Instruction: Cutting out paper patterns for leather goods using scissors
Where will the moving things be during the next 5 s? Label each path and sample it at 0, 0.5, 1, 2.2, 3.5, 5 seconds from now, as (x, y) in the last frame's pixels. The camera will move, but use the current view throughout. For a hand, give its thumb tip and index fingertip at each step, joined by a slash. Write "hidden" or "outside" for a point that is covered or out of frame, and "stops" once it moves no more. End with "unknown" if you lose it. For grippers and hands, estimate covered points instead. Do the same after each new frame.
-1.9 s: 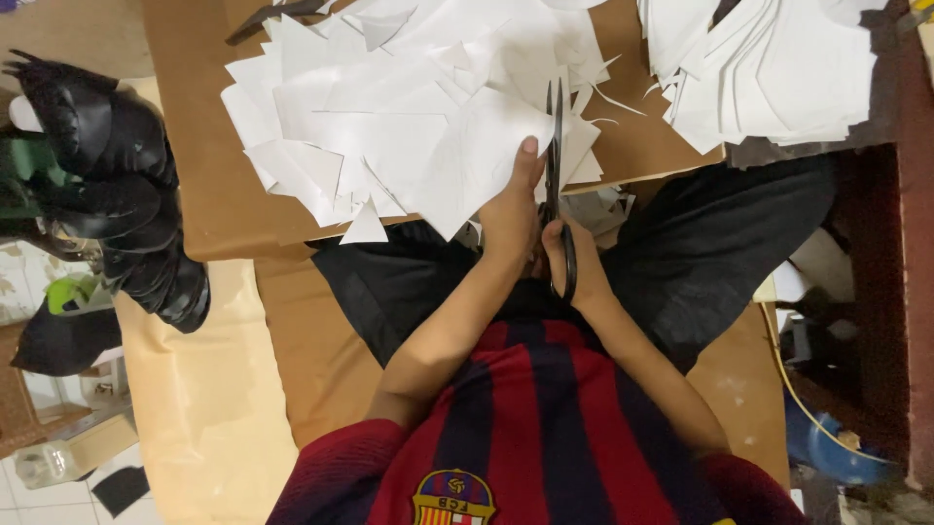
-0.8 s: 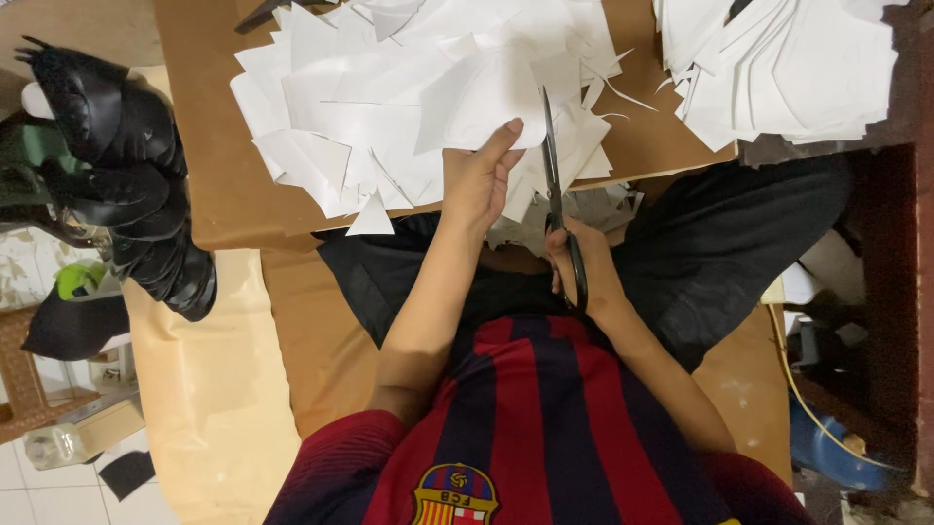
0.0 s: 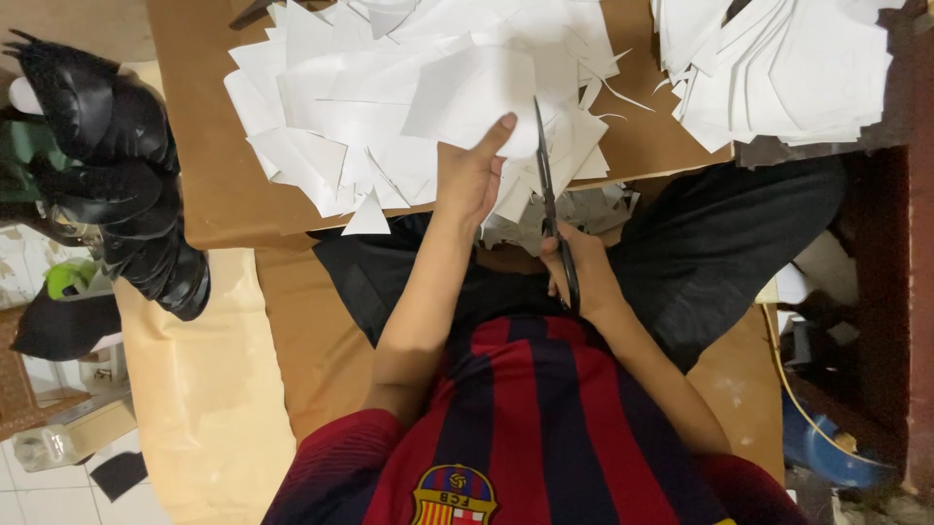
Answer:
white paper pattern piece: (474, 99) (488, 114) (490, 110) (490, 93) (516, 107) (550, 134)
left hand: (513, 123)/(490, 93) (535, 134)/(511, 108) (514, 127)/(490, 99) (506, 142)/(480, 103) (507, 154)/(499, 71) (520, 154)/(528, 81)

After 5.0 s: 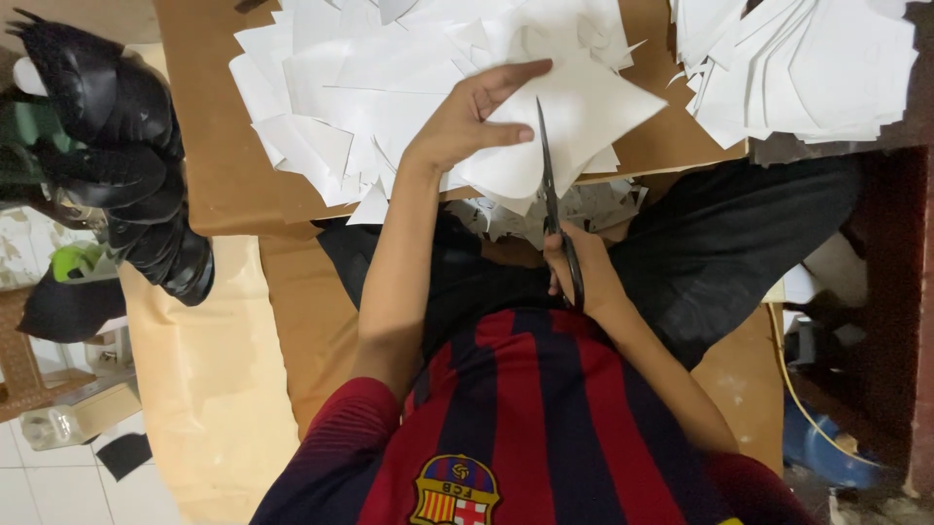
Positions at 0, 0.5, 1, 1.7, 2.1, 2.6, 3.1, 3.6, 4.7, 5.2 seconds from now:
large black scissors: (555, 204) (555, 201) (561, 190) (558, 177) (572, 159) (566, 156) (561, 166) (556, 173) stops
white paper pattern piece: (562, 124) (555, 134) (529, 135) (510, 148) (529, 112) (514, 104) (501, 85) (491, 76) (513, 97) (509, 99)
left hand: (531, 143)/(541, 68) (529, 154)/(550, 81) (534, 96)/(535, 112) (532, 114)/(531, 113) (491, 124)/(526, 101) (542, 117)/(519, 102) (508, 112)/(499, 97) (498, 104)/(485, 84) (525, 120)/(509, 102) (523, 124)/(507, 104)
right hand: (545, 236)/(545, 260) (545, 227)/(550, 256) (554, 222)/(548, 243) (557, 207)/(552, 232) (580, 177)/(548, 215) (558, 183)/(546, 168) (562, 203)/(546, 219) (552, 203)/(554, 228) (554, 210)/(546, 218) (548, 213)/(548, 223)

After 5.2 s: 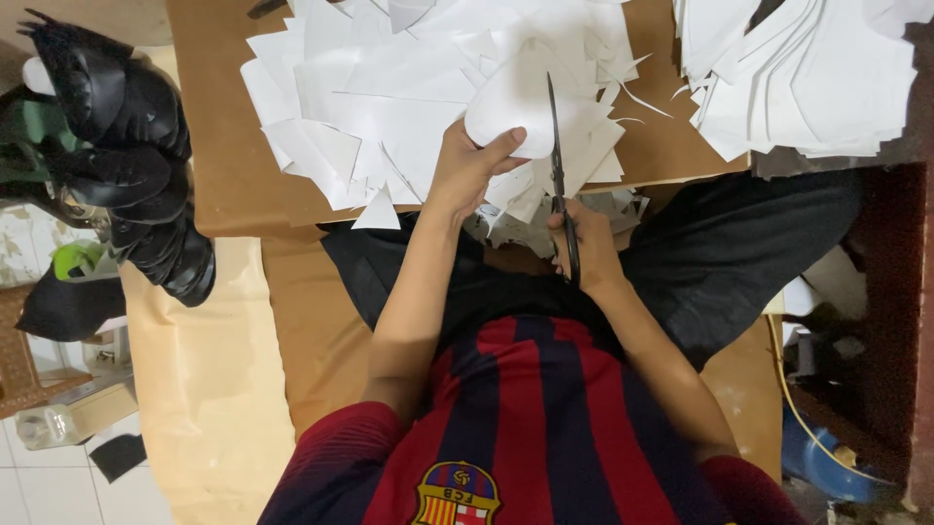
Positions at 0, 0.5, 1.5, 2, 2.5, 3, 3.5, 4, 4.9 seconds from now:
large black scissors: (560, 181) (622, 133) (551, 189) (554, 189) (561, 195) (570, 189) (571, 189) (568, 189) (572, 211)
white paper pattern piece: (514, 105) (530, 167) (540, 77) (544, 78) (540, 100) (532, 108) (534, 108) (533, 108) (543, 174)
left hand: (527, 130)/(511, 110) (522, 185)/(528, 134) (524, 138)/(505, 79) (526, 142)/(506, 85) (523, 141)/(512, 94) (519, 134)/(509, 98) (534, 147)/(515, 112) (533, 144)/(513, 108) (529, 139)/(524, 137)
right hand: (549, 218)/(549, 229) (554, 160)/(569, 166) (556, 235)/(535, 227) (569, 241)/(550, 242) (586, 235)/(543, 239) (596, 237)/(548, 243) (582, 238)/(553, 242) (555, 230)/(555, 246) (592, 241)/(553, 249)

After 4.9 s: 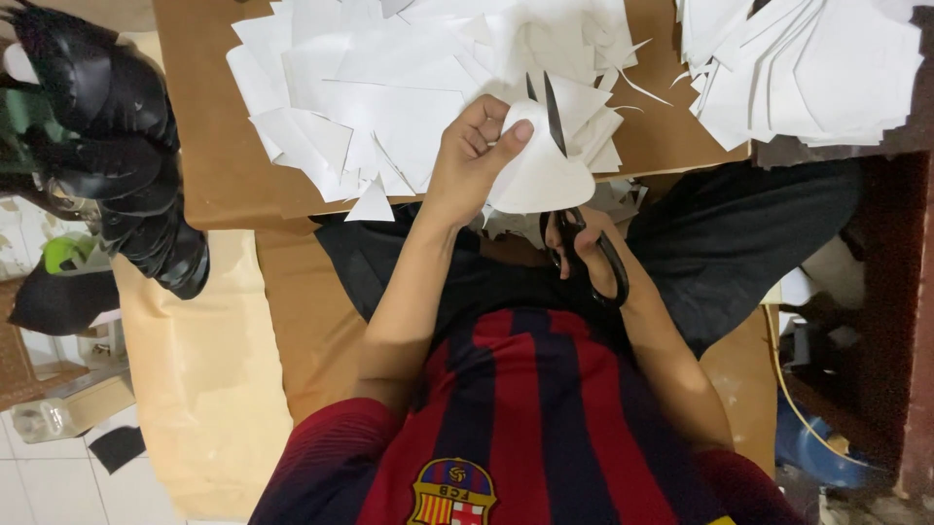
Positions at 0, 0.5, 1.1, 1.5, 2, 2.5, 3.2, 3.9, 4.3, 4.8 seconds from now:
large black scissors: (569, 204) (568, 199) (592, 143) (592, 119) (608, 100) (623, 118) (579, 178) (602, 169) (607, 167) (602, 173)
white paper pattern piece: (540, 166) (573, 157) (550, 72) (540, 11) hidden hidden hidden hidden hidden hidden
white paper pattern piece: hidden hidden hidden hidden hidden (529, 58) (526, 116) (560, 140) (562, 142) (536, 122)
left hand: (526, 130)/(520, 127) (541, 133)/(539, 138) (531, 107)/(526, 86) (534, 49)/(523, 41) (542, 52)/(549, 31) (540, 97)/(510, 58) (520, 125)/(514, 125) (539, 147)/(549, 160) (545, 151)/(554, 163) (530, 121)/(521, 128)
right hand: (590, 235)/(550, 242) (578, 228)/(548, 231) (583, 160)/(576, 198) (573, 140)/(580, 167) (588, 122)/(599, 150) (605, 134)/(595, 160) (566, 220)/(545, 204) (599, 225)/(569, 162) (610, 229)/(568, 169) (609, 235)/(568, 235)

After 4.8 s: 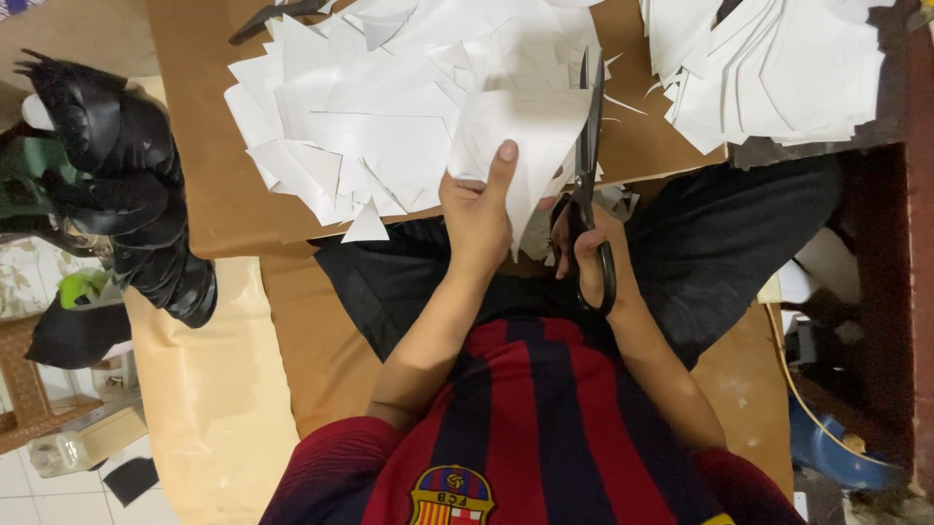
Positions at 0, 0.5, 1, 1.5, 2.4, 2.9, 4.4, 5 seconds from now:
large black scissors: (587, 184) (579, 191) (563, 193) (558, 186) (559, 194) (562, 175) (567, 170) (563, 185)
white paper pattern piece: (520, 140) (506, 87) (508, 113) (492, 105) (496, 85) (504, 101) (507, 117) (494, 102)
left hand: (513, 140)/(507, 146) (413, 90)/(477, 84) (561, 141)/(536, 89) (540, 136)/(521, 102) (528, 134)/(519, 95) (534, 144)/(520, 104) (532, 154)/(523, 114) (504, 142)/(495, 101)
right hand: (596, 241)/(561, 245) (583, 242)/(560, 252) (559, 229)/(549, 250) (547, 223)/(537, 215) (549, 229)/(543, 239) (561, 213)/(541, 204) (571, 209)/(543, 218) (563, 214)/(559, 247)

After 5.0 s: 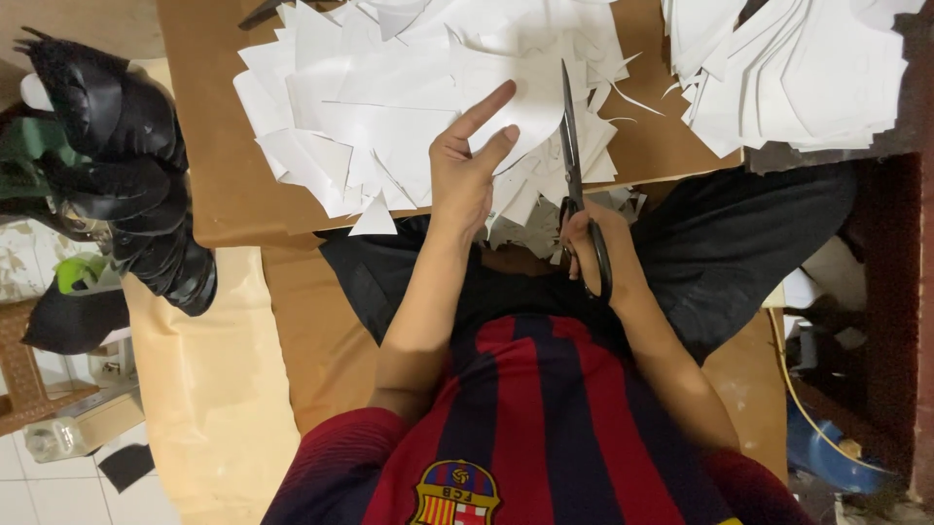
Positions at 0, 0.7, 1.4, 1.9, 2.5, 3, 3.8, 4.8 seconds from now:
large black scissors: (575, 182) (569, 189) (557, 194) (565, 186) (565, 192) (577, 175) (583, 170) (577, 175)
white paper pattern piece: (508, 96) (513, 80) (506, 88) (510, 89) (522, 93) (532, 116) (533, 134) (518, 80)
left hand: (517, 137)/(509, 95) (513, 119)/(455, 67) (538, 122)/(518, 83) (541, 130)/(525, 92) (535, 131)/(525, 88) (555, 156)/(548, 112) (550, 172)/(544, 117) (472, 118)/(477, 87)
right hand: (574, 213)/(568, 246) (561, 219)/(560, 253) (550, 220)/(545, 246) (559, 211)/(553, 244) (554, 217)/(560, 251) (571, 207)/(564, 235) (585, 193)/(563, 222) (578, 203)/(562, 235)

